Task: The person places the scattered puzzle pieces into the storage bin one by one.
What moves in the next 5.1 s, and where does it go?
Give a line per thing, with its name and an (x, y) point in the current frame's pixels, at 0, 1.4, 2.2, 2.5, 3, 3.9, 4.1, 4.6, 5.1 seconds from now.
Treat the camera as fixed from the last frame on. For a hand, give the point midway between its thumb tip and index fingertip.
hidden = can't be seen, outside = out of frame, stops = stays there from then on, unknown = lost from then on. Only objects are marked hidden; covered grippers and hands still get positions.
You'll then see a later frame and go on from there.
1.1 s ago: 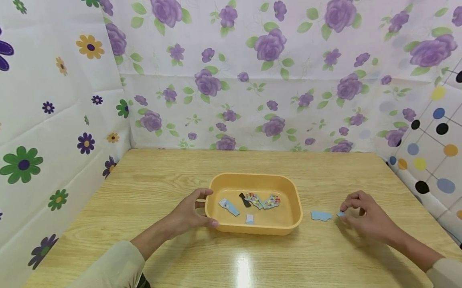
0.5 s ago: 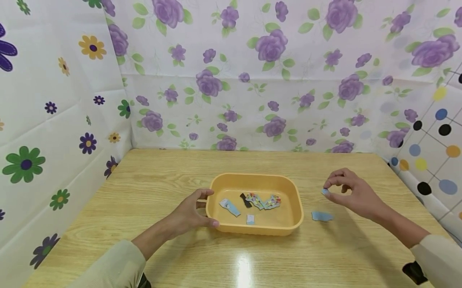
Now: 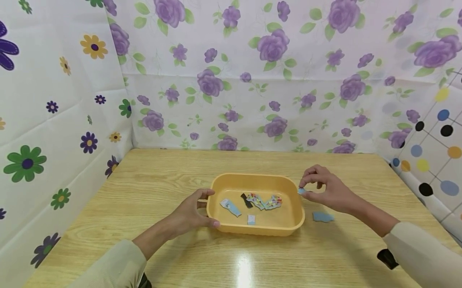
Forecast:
small light blue puzzle piece: (302, 191) (264, 222) stops
right hand: (297, 189) (258, 210) (275, 196) (286, 192) (304, 189) (320, 200) (320, 202) (319, 207) (317, 212)

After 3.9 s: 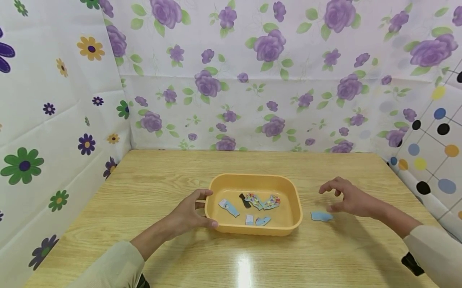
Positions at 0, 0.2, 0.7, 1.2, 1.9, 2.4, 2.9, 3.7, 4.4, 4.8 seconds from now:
larger light blue puzzle piece: (321, 216) (321, 216) (321, 216) (321, 216) (320, 218) (322, 216) (326, 206) (321, 186) (294, 190) (284, 202)
right hand: (318, 199) (318, 201) (317, 206) (315, 212) (316, 217) (316, 215) (321, 204) (316, 185) (291, 188) (280, 200)

